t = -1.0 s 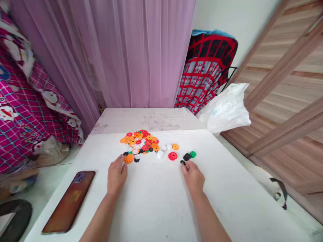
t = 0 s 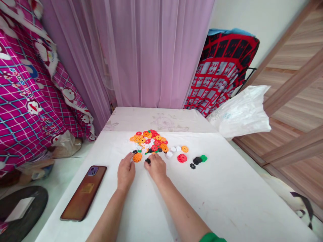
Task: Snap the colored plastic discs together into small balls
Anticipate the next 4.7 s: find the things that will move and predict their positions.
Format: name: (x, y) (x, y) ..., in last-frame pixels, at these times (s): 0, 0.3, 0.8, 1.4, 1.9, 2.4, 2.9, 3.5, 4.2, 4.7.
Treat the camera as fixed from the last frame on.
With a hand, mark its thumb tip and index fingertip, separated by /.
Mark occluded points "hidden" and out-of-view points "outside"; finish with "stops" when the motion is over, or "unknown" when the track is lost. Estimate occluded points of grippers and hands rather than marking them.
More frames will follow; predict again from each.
black plastic disc: (148, 161) (166, 168) (194, 165) (193, 165) (193, 165) (193, 165) (193, 165) (193, 165) (193, 165) hidden
black plastic disc: hidden hidden hidden hidden hidden (152, 159) (152, 163) (152, 164) (160, 165) (193, 165)
orange plastic disc: hidden hidden hidden hidden hidden (149, 160) (154, 163) (159, 169) (162, 173) (162, 173)
left hand: (131, 162)/(134, 154) (132, 162)/(134, 155) (133, 162)/(134, 155) (133, 162)/(135, 155) (132, 162)/(135, 155) (144, 161)/(144, 152) (148, 163)/(149, 154) (147, 164)/(150, 156) (141, 163)/(143, 156) (140, 162)/(142, 155)
right hand: (147, 162)/(149, 160) (166, 170)/(167, 169) (193, 166)/(197, 164) (194, 166)/(195, 166) (149, 158)/(150, 148) (154, 172)/(151, 170) (159, 168)/(156, 161) (157, 168)/(157, 164) (161, 168)/(162, 164) (194, 167)/(196, 165)

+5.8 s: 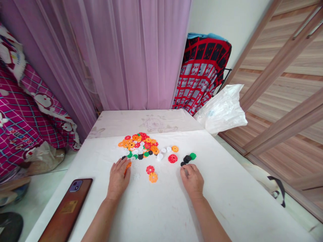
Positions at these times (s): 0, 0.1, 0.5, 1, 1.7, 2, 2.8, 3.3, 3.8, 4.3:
black plastic disc: (150, 153) (150, 153) (150, 153) (149, 153) (150, 155) (150, 155) (161, 156) (184, 162) (184, 161) (183, 165)
right hand: (183, 167)/(181, 168) (174, 165)/(172, 165) (152, 156)/(150, 154) (151, 157)/(150, 158) (152, 155)/(151, 155) (151, 157)/(150, 154) (161, 158)/(162, 155) (185, 164)/(186, 162) (186, 163)/(185, 161) (155, 156)/(154, 156)

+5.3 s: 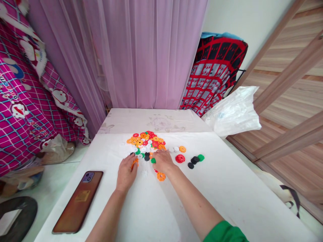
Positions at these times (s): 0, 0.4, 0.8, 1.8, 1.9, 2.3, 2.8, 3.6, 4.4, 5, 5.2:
black plastic disc: (147, 158) (147, 158) (155, 155) (191, 165) (191, 165) (191, 165) (191, 165) hidden hidden hidden hidden
black plastic disc: (147, 155) (147, 155) (147, 155) (147, 155) (147, 155) (147, 155) (145, 155) (193, 162) (188, 160) stops
right hand: (154, 163)/(153, 160) (147, 161)/(148, 157) (156, 159)/(156, 154) (193, 168)/(193, 166) (191, 165)/(190, 165) (153, 156)/(151, 156) (146, 157)/(145, 153) (193, 166)/(194, 163) (195, 172)/(189, 169) (194, 168)/(189, 166) (199, 169)/(194, 167)

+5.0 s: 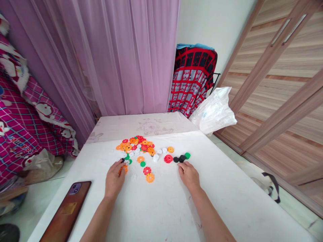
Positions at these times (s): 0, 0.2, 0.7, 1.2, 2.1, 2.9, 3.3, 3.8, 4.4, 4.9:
black plastic disc: (123, 160) (122, 160) (123, 159) (122, 160) (134, 165) (175, 155) (176, 158) hidden hidden hidden
left hand: (123, 167)/(126, 163) (123, 167)/(126, 163) (123, 167)/(127, 164) (125, 167)/(123, 160) (118, 167)/(120, 160) (120, 167)/(121, 160) stops
right hand: (182, 166)/(178, 166) (187, 167)/(183, 166) (185, 164)/(182, 166) (176, 171)/(173, 171) (134, 167)/(135, 165) (175, 158)/(173, 150) (179, 159)/(174, 154) (171, 152)/(169, 153) (156, 151)/(155, 152) (155, 148)/(155, 147)

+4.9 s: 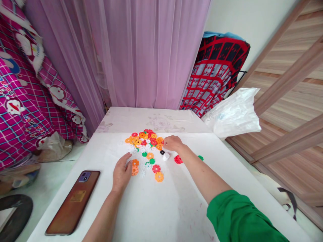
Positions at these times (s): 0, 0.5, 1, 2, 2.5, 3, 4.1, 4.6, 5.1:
black plastic disc: (162, 152) (162, 152) (162, 152) (162, 153) (170, 150) (178, 146) (187, 160) (185, 160) hidden
right hand: (165, 146)/(165, 146) (167, 147)/(165, 145) (171, 153)/(168, 149) (164, 149)/(166, 150) (161, 155)/(163, 151) (178, 151)/(179, 147) (190, 164)/(187, 159) (183, 164)/(183, 158) (179, 164)/(179, 159)

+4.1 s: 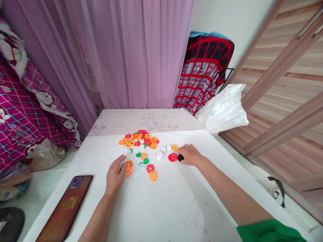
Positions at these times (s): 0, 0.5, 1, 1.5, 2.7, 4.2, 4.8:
left hand: (123, 164)/(125, 157) (124, 164)/(126, 158) (124, 164)/(126, 158) (124, 164)/(125, 158) (124, 164)/(125, 157) (124, 164)/(126, 158) (131, 176)/(124, 166)
right hand: (183, 161)/(180, 156) (176, 162)/(176, 156) (173, 162)/(173, 157) (171, 159)/(173, 155) (161, 161)/(159, 161) (165, 173)/(159, 170) (171, 181)/(164, 179)

